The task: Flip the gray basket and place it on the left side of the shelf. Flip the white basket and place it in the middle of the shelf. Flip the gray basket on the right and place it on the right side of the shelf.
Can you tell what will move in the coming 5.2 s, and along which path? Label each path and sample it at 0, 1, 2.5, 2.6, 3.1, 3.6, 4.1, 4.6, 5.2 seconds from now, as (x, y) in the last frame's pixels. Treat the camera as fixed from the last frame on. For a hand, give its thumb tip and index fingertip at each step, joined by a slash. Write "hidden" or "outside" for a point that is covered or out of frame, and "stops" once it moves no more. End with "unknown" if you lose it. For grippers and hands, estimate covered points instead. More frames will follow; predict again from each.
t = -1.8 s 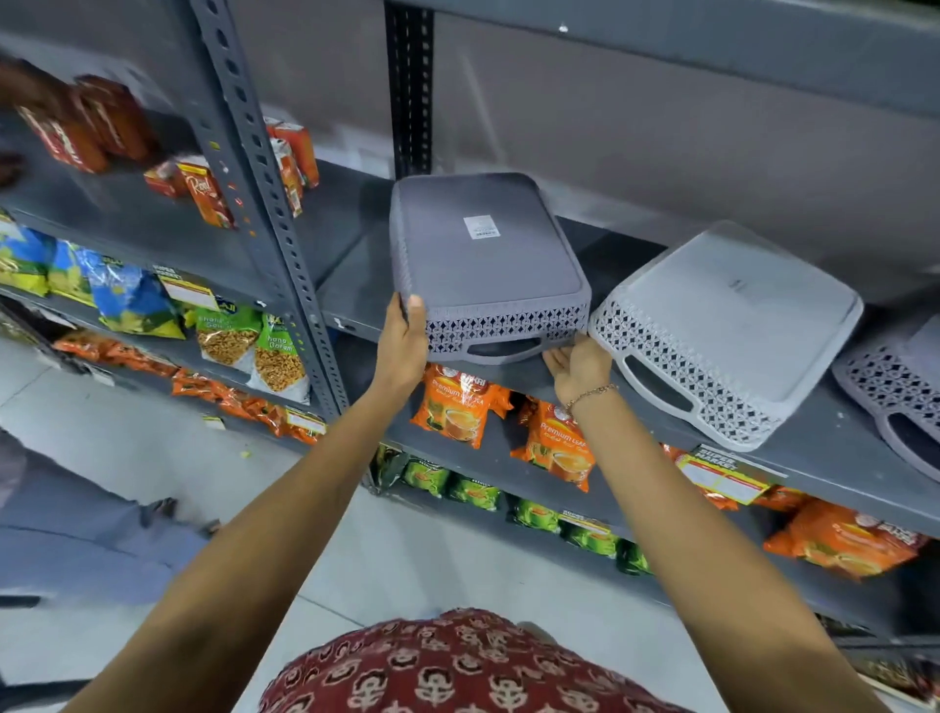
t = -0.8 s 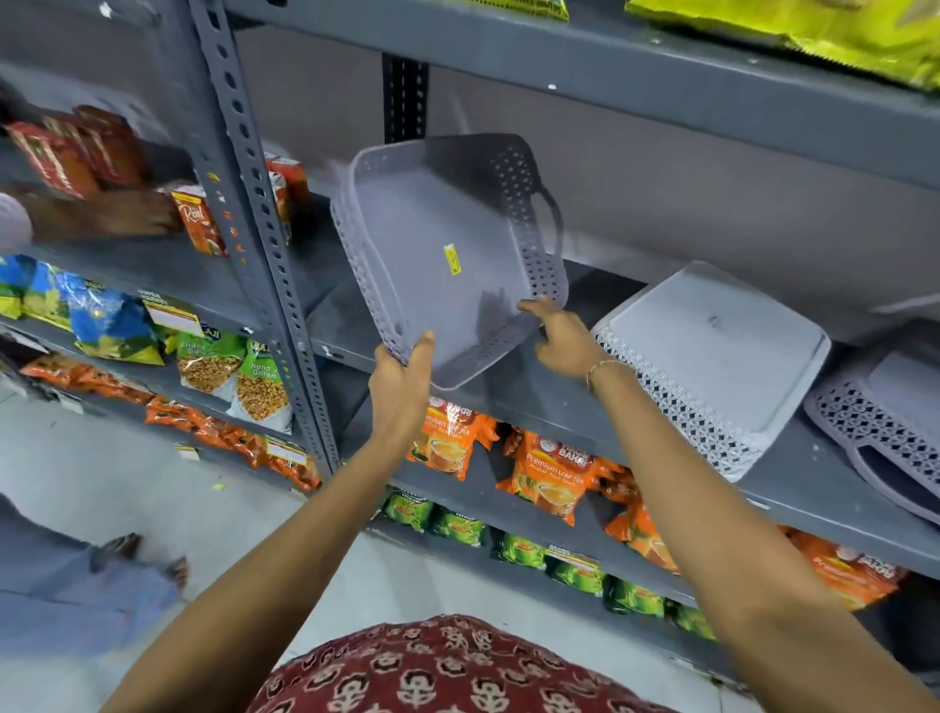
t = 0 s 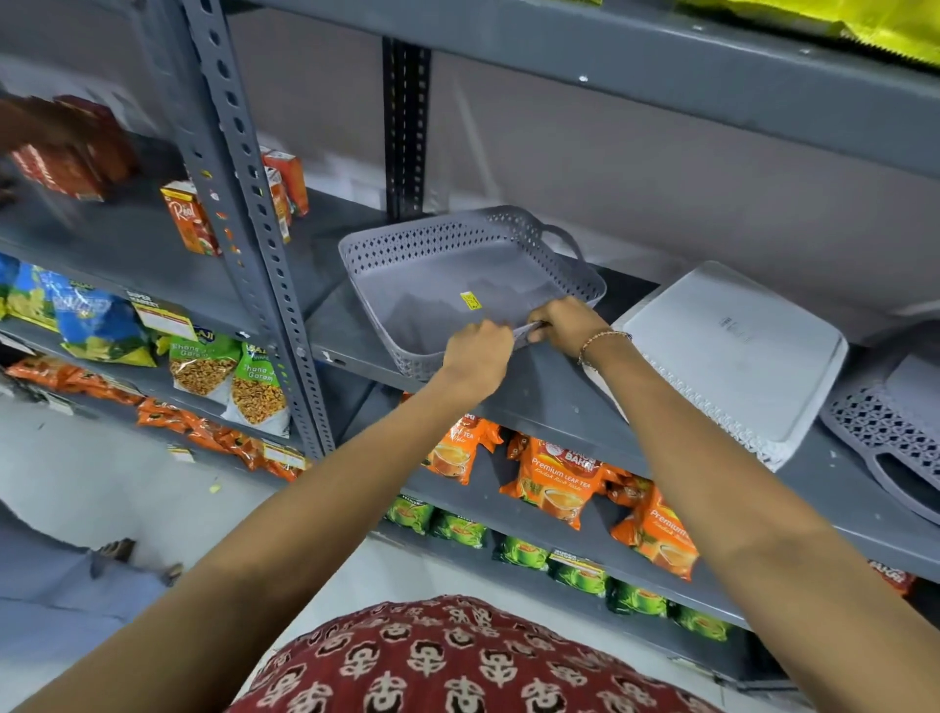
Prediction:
gray plastic basket: (470, 288) (462, 281) (418, 271) stops
white plastic basket: (727, 362) (727, 362) (791, 324) (734, 324) (717, 368) (723, 353) (706, 356) (717, 357) (732, 366)
gray plastic basket: (893, 412) (893, 412) (893, 412) (893, 412) (893, 412) (893, 412) (893, 412) (893, 412) (831, 406)
left hand: (498, 353)/(493, 337) (451, 330)/(473, 298) (811, 349)/(747, 300) (760, 308)/(712, 299) (700, 348)/(646, 314) (699, 421)/(698, 417) (636, 402)/(639, 411) (776, 396)/(778, 381) outside
right hand: (541, 340)/(543, 340) (494, 315)/(493, 332) (807, 452)/(789, 401) (792, 460)/(766, 404) (804, 431)/(798, 430) (781, 422)/(782, 427) (728, 428)/(727, 426) (812, 397)/(801, 415) outside

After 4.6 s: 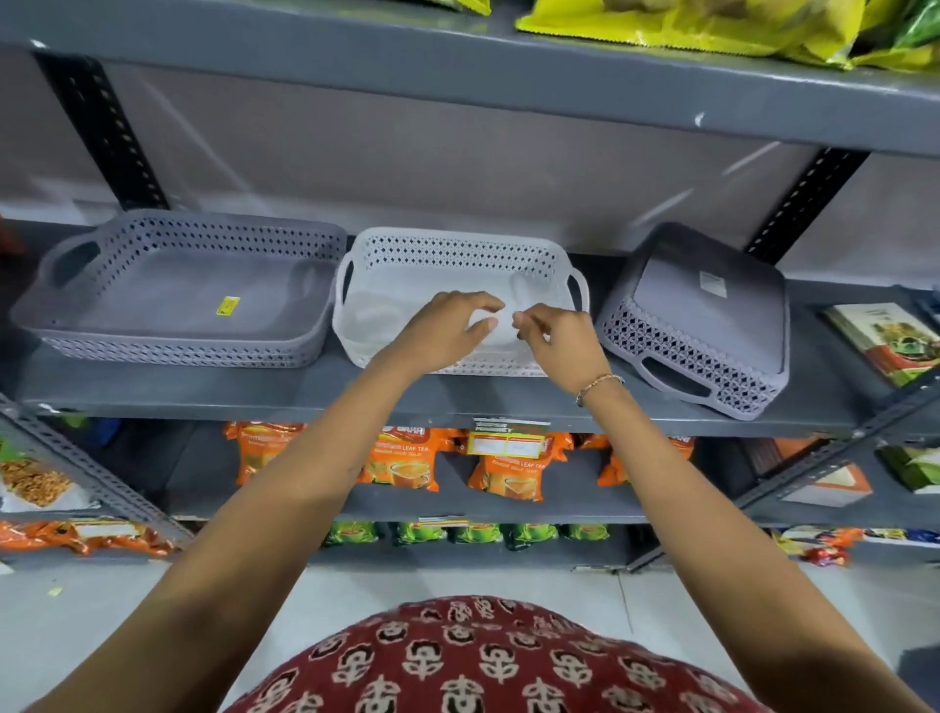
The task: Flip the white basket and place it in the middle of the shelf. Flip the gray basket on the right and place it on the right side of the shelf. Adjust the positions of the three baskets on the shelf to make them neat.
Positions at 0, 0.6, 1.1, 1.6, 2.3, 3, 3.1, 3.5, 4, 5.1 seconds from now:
white plastic basket: (460, 298) (474, 304) (474, 304) (474, 304) (474, 304) (474, 304) (474, 304) (471, 303) (477, 311) (490, 318)
gray plastic basket: (696, 319) (655, 315) (654, 302) (683, 290) (670, 304) (681, 319) (683, 319) (690, 321) (700, 320) (718, 321)
left hand: (494, 320)/(500, 306) (727, 388)/(710, 318) (722, 388)/(746, 302) (792, 331)/(736, 287) (777, 367)/(730, 352) (685, 378)/(680, 383) (693, 380)/(684, 384) (580, 386)/(554, 339) (550, 381)/(550, 365) (567, 383)/(570, 370)
right hand: (518, 314)/(523, 331) (812, 361)/(812, 363) (827, 343)/(787, 346) (767, 396)/(757, 349) (761, 363)/(762, 363) (721, 378)/(724, 377) (721, 380)/(726, 378) (706, 398)/(696, 370) (704, 385)/(707, 385) (706, 389)/(702, 387)

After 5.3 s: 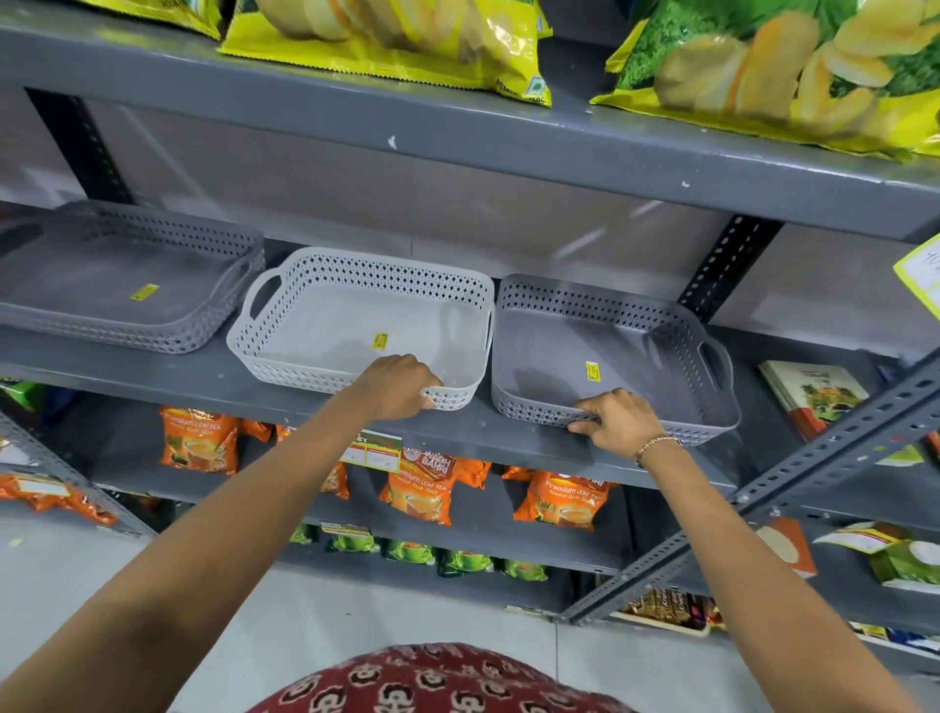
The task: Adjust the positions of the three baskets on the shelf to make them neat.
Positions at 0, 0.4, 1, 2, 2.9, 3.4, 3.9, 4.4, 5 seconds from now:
gray plastic basket: (125, 276) (125, 276) (125, 276) (204, 285) (244, 297) stops
white plastic basket: (367, 328) (372, 319) (372, 320) (338, 316) (329, 309) stops
gray plastic basket: (611, 357) (610, 354) (613, 354) (486, 339) stops
left hand: (424, 398)/(435, 388) (421, 389)/(435, 384) (453, 388)/(447, 374) (167, 349)/(167, 337) (201, 347)/(210, 340) (200, 352)/(195, 352) (201, 352)/(175, 350) (201, 355)/(179, 353) (202, 353)/(197, 350)
right hand: (571, 423)/(571, 418) (571, 416)/(568, 405) (556, 405)/(559, 391) (268, 365)/(277, 347) (281, 365)/(289, 356) (281, 366)/(291, 351) (281, 366)/(292, 348) (282, 367)/(293, 352) (272, 366)/(288, 350)

